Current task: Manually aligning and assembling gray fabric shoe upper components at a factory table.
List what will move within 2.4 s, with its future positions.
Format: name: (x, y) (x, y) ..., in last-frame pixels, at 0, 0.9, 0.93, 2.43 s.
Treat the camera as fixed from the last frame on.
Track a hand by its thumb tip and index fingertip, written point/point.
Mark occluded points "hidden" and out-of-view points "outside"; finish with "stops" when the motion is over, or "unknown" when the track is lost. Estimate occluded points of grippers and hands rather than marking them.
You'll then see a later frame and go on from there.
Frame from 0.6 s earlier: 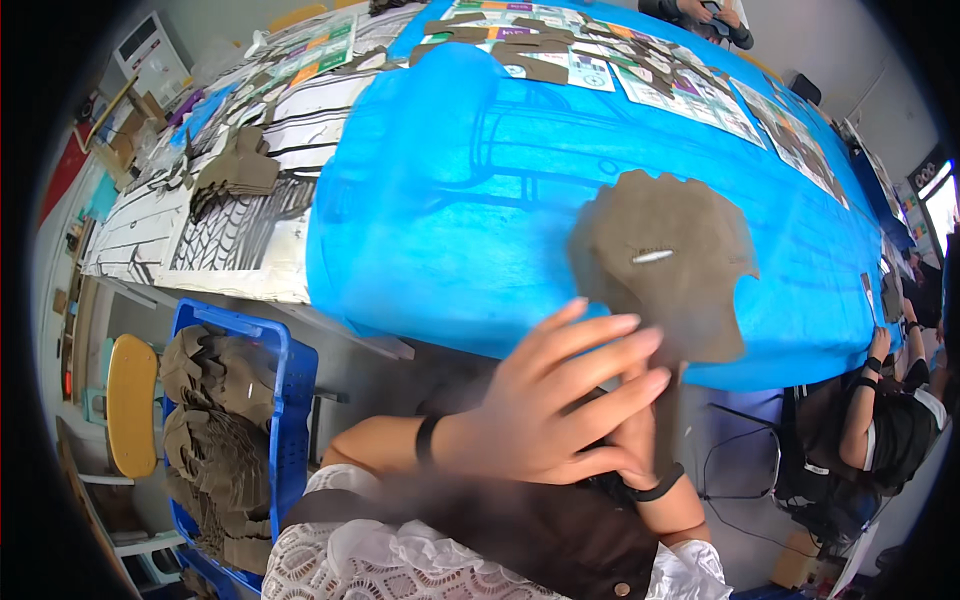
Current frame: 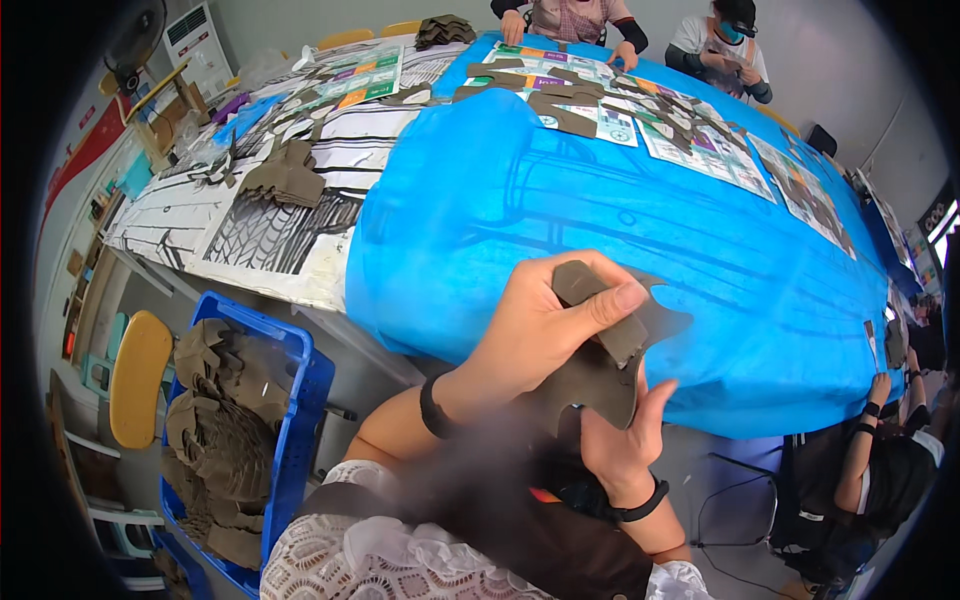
gray fabric shoe upper piece: (603, 354) (672, 334) (668, 334) (651, 344)
left hand: (636, 300)/(637, 300) (603, 322)/(616, 271) (599, 321)/(612, 270) (601, 336)/(615, 303)
right hand: (667, 372)/(615, 310) (637, 368)/(718, 334) (644, 370)/(720, 332) (629, 332)/(637, 324)

